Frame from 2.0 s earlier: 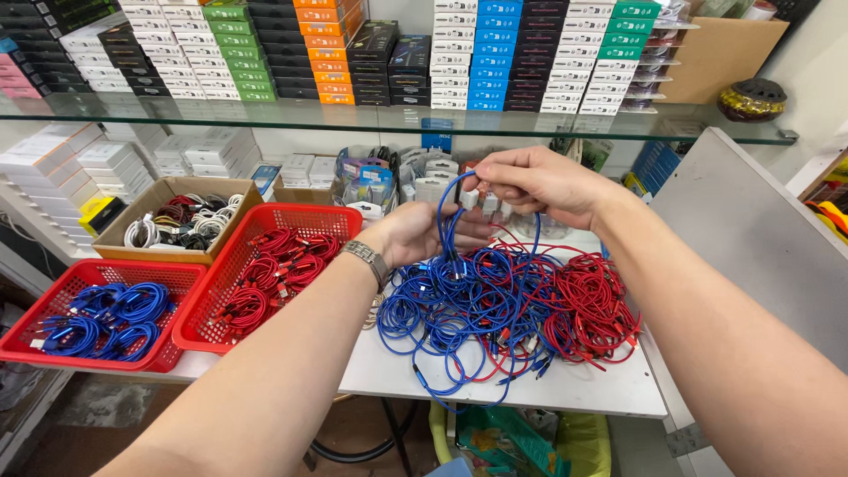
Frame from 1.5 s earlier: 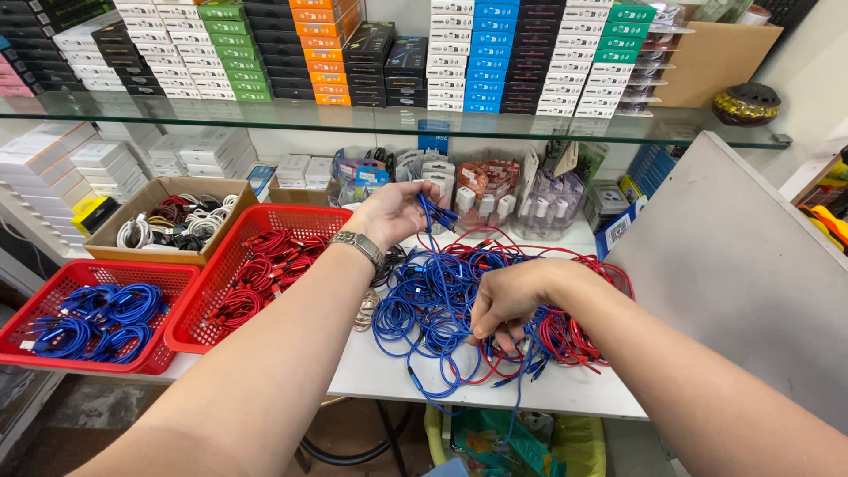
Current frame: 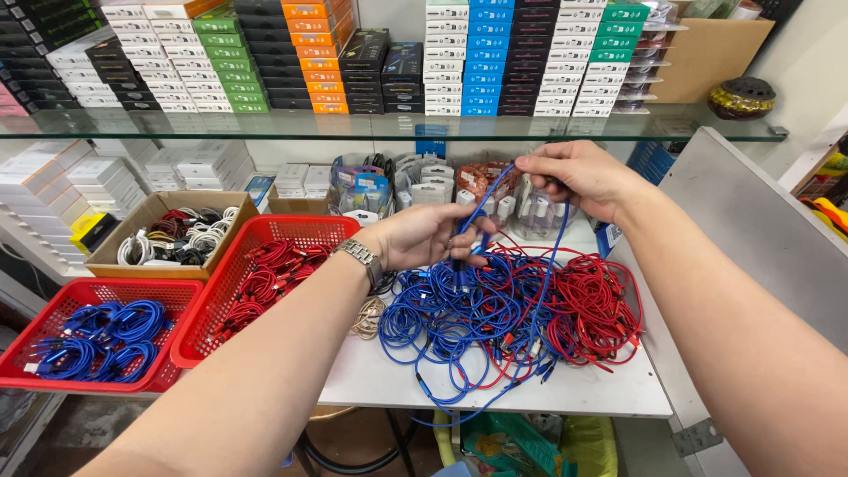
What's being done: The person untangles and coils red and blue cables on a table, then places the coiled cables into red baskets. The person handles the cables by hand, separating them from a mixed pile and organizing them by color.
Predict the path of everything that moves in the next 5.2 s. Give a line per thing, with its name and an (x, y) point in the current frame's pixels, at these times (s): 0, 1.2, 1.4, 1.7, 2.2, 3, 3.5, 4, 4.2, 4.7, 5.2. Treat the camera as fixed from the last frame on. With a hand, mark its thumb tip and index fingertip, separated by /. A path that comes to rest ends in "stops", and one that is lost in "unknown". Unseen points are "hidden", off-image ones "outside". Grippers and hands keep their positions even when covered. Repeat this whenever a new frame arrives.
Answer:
blue charging cable: (474, 219) (473, 197) (453, 196) (463, 228) (473, 198) (482, 199) (470, 211) (483, 217) (495, 212) (505, 211) (475, 237)
left hand: (473, 205)/(490, 230) (455, 147)/(463, 157) (446, 155)/(461, 162) (463, 218)/(468, 242) (467, 156)/(481, 162) (460, 153)/(468, 161) (474, 183)/(483, 197) (470, 180)/(484, 207) (475, 178)/(486, 202) (500, 205)/(482, 202) (451, 232)/(457, 231)
right hand: (522, 162)/(524, 174) (503, 236)/(490, 240) (465, 266)/(448, 280) (526, 194)/(514, 208) (482, 265)/(465, 273) (494, 232)/(484, 233) (476, 209)/(478, 203) (487, 216)/(479, 210) (494, 215)/(499, 206) (507, 215)/(513, 207) (487, 240)/(480, 234)

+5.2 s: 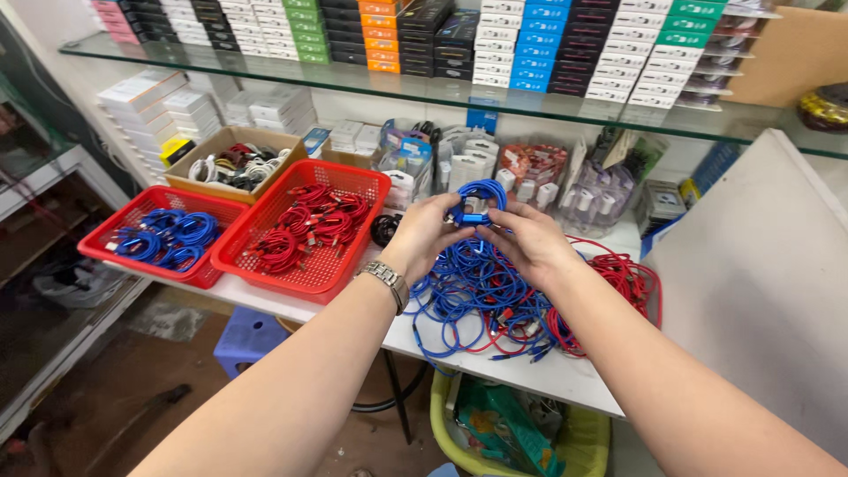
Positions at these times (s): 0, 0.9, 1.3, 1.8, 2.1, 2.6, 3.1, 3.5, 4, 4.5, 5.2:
blue charging cable: (478, 204) (200, 228) (153, 223) (166, 245) (166, 243) (171, 248) (177, 253) stops
left hand: (457, 196)/(466, 199) (186, 210)/(191, 200) (143, 226)/(146, 211) (147, 245)/(155, 237) (148, 241)/(151, 233) (193, 199)/(197, 199) (315, 201)/(323, 204) (475, 221)/(480, 222) (481, 226)/(480, 222) (476, 226)/(485, 219) (493, 228)/(503, 230)
right hand: (493, 211)/(489, 206) (229, 230)/(232, 226) (187, 221)/(196, 218) (192, 240)/(201, 242) (190, 235)/(202, 239) (203, 199)/(211, 209) (323, 204)/(325, 215) (485, 237)/(485, 245) (531, 267)/(528, 266) (514, 265)/(511, 256) (485, 249)/(491, 247)

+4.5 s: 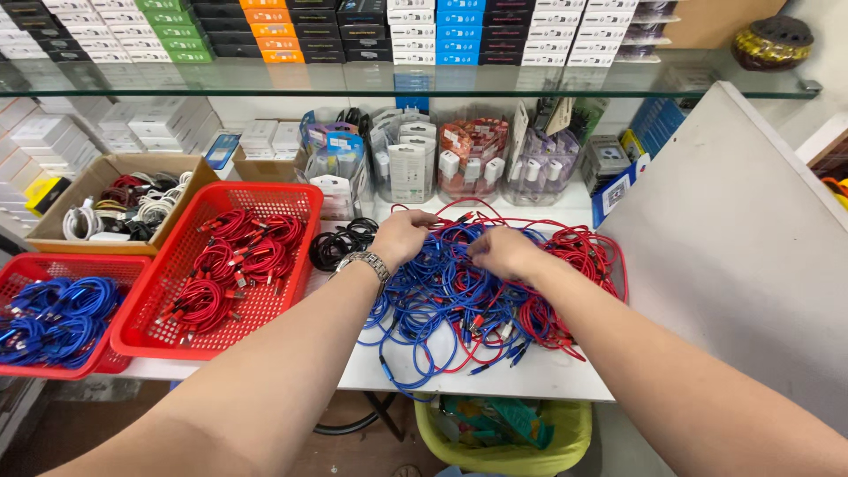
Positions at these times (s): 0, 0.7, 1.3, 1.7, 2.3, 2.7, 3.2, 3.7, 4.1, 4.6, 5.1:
blue charging cable: hidden (453, 243) (454, 202) (461, 163) (505, 145) (549, 156) (599, 256) (575, 216) (549, 237) (532, 259) (505, 234)
left hand: (426, 231)/(435, 219) (446, 232)/(457, 230) (419, 206)/(426, 209) (436, 199)/(436, 183) (419, 183)/(413, 182) (541, 182)/(530, 168) (585, 249)/(590, 251) (510, 172)/(518, 180) (552, 213)/(547, 233) (529, 235)/(509, 238) (469, 168)/(474, 168)
right hand: (476, 264)/(471, 253) (442, 260)/(447, 254) (523, 181)/(520, 224) (484, 150)/(474, 163) (601, 138)/(591, 145) (583, 127)/(563, 142) (601, 257)/(607, 269) (641, 269)/(622, 292) (569, 246)/(559, 272) (548, 273)/(545, 295) (585, 341)/(597, 371)

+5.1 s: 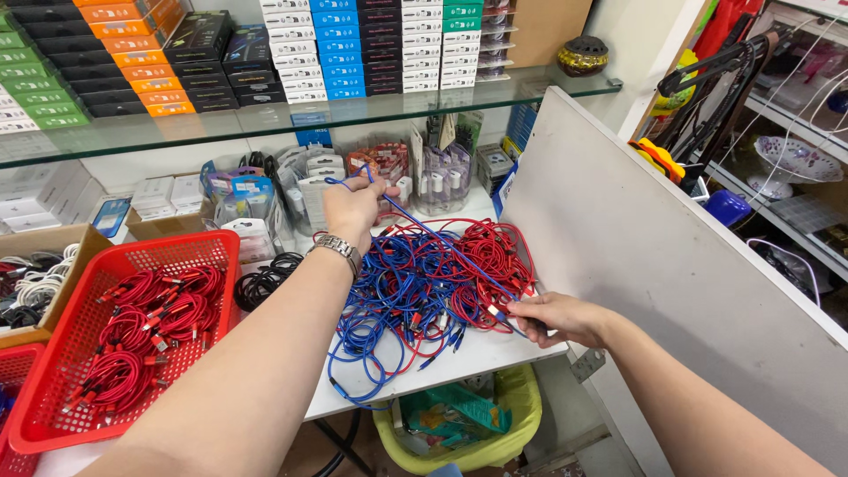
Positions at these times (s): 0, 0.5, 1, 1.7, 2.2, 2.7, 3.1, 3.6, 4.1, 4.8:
blue charging cable: (424, 232) (468, 202) (435, 229) (395, 231) (380, 219) (392, 236) (414, 235) (369, 243) (417, 203) (385, 192)
left hand: (381, 181)/(386, 180) (464, 188)/(462, 227) (425, 213)/(427, 230) (372, 223)/(405, 242) (328, 196)/(374, 212) (385, 255)/(384, 262) (393, 215)/(415, 237) (364, 213)/(375, 221) (387, 189)/(404, 204) (368, 130)/(386, 132)
right hand: (509, 308)/(524, 331) (499, 217)/(481, 224) (438, 218)/(437, 231) (420, 200)/(415, 212) (444, 193)/(435, 201) (419, 214)/(411, 221) (432, 203)/(438, 218) (477, 280)/(483, 282) (442, 234)/(431, 219) (399, 258)/(384, 275)

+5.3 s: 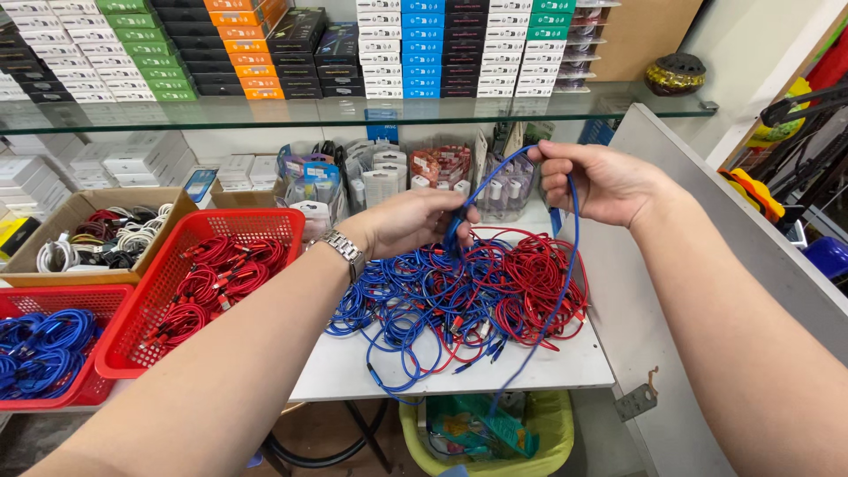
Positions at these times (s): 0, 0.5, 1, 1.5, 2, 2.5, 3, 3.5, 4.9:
blue charging cable: (466, 212) (447, 177) (480, 220) (468, 214) (478, 191) (486, 253) (472, 191) (477, 224) (497, 218)
left hand: (461, 198)/(471, 219) (430, 134)/(464, 148) (486, 186)/(502, 212) (465, 184)/(476, 210) (462, 165)/(487, 166) (500, 217)/(498, 250) (479, 190)/(477, 203) (469, 190)/(480, 206) (488, 220)/(491, 220)
right hand: (541, 145)/(533, 158) (467, 250)/(445, 273) (527, 179)/(528, 188) (498, 213)/(485, 230) (502, 235)/(483, 244) (521, 217)/(516, 236) (481, 255)/(467, 266) (517, 220)/(510, 231) (509, 201)/(503, 202)

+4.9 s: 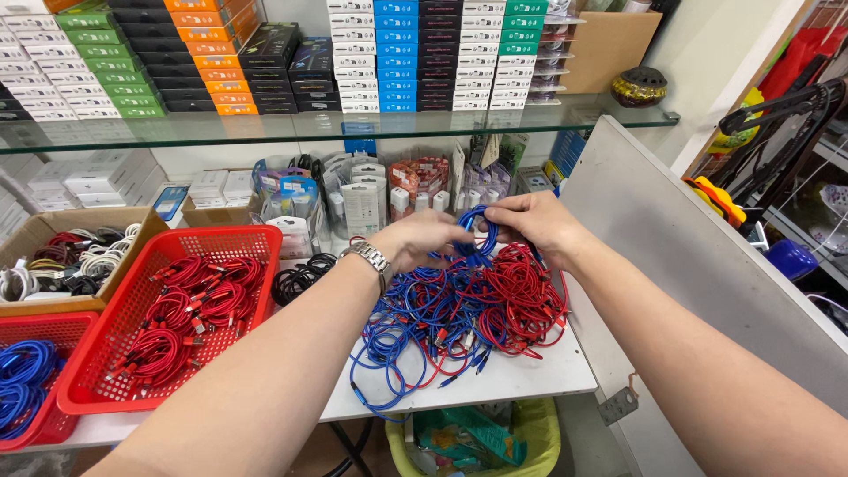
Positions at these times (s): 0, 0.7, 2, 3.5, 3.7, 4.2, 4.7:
blue charging cable: (477, 232) (482, 223) (478, 231) (200, 327) (119, 357) (41, 347) (80, 349)
left hand: (469, 234)/(471, 234) (470, 231)/(476, 231) (462, 236)/(464, 236) (168, 323)/(183, 317) (86, 355)/(102, 347) (18, 364)/(13, 364) (73, 362)/(50, 361)
right hand: (488, 215)/(482, 216) (511, 217)/(497, 218) (479, 242)/(475, 252) (218, 309)/(222, 310) (133, 333)/(136, 332) (49, 321)/(43, 320) (82, 320)/(71, 325)

